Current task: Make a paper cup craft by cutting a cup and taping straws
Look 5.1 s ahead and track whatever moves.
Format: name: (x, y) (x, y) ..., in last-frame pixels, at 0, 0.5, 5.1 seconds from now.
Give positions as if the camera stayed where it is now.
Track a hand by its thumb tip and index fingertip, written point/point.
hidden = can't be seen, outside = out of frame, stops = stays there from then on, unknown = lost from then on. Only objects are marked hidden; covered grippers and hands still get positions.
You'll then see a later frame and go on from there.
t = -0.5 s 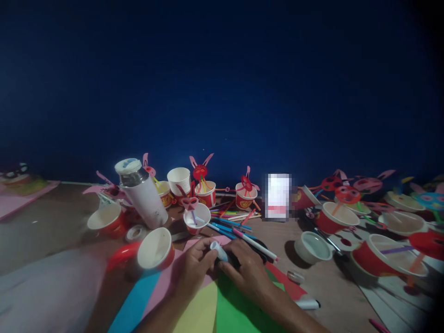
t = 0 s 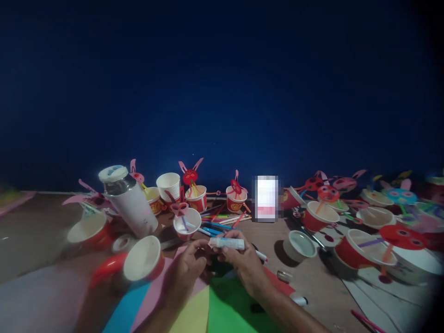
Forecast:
white glue stick: (228, 243) (211, 250) (206, 250)
left hand: (208, 256)/(210, 246) (203, 248)/(202, 249) (203, 247)/(202, 239)
right hand: (222, 249)/(224, 242) (219, 256)/(215, 250) (216, 267)/(216, 265)

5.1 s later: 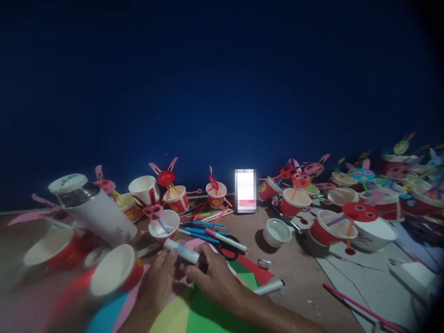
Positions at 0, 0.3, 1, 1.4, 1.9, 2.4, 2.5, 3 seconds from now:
white glue stick: (182, 252) (183, 252) (182, 253) (183, 253) (181, 255) (182, 255) (182, 255) (191, 243)
right hand: (192, 267)/(194, 265) (194, 261)/(192, 269) (194, 262)/(191, 268) (193, 263)/(193, 270) (190, 267)/(192, 268) (191, 269)/(194, 268) (191, 264)/(188, 264) (197, 252)/(197, 252)

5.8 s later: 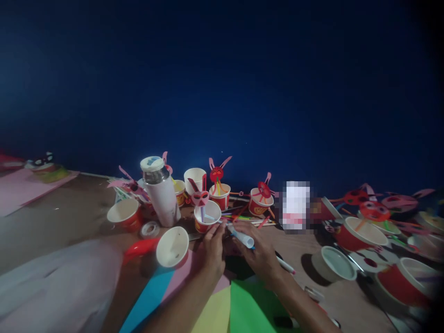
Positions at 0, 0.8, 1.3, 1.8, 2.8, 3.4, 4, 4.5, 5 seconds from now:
white glue stick: (242, 238) (241, 240) (240, 240) (241, 239) (236, 250) (235, 251) (238, 246) (244, 233) (247, 228)
right hand: (237, 239)/(232, 229) (238, 239)/(232, 230) (237, 240)/(231, 230) (239, 239)/(232, 230) (242, 247)/(231, 243) (243, 250)/(230, 243) (245, 250)/(235, 247) (238, 238)/(238, 238) (237, 228)/(237, 227)

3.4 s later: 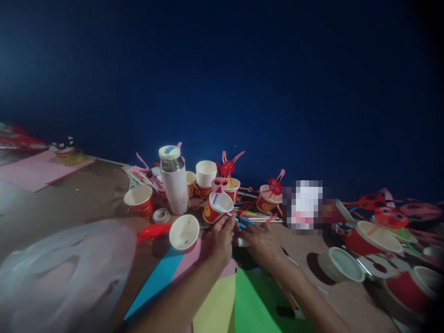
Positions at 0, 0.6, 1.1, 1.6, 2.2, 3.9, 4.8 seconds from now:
white glue stick: (241, 242) (245, 238) (253, 225) (256, 221) (250, 222) stops
right hand: (249, 242)/(237, 234) (252, 242)/(242, 238) (246, 229)/(246, 230) (246, 220)/(246, 220) (243, 220)/(243, 221) (246, 221)/(243, 221) (245, 222)/(245, 225)

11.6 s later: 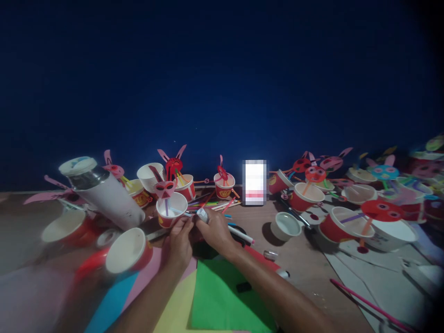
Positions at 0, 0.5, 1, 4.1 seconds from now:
white glue stick: (203, 215) (203, 215) (202, 215) (172, 210)
red paper cup with pink bunny face and purple straws: (171, 210) (171, 210) (170, 210) (159, 212)
right hand: (199, 218)/(198, 221) (199, 218)/(199, 221) (198, 217)/(198, 222) (172, 217)/(169, 205)

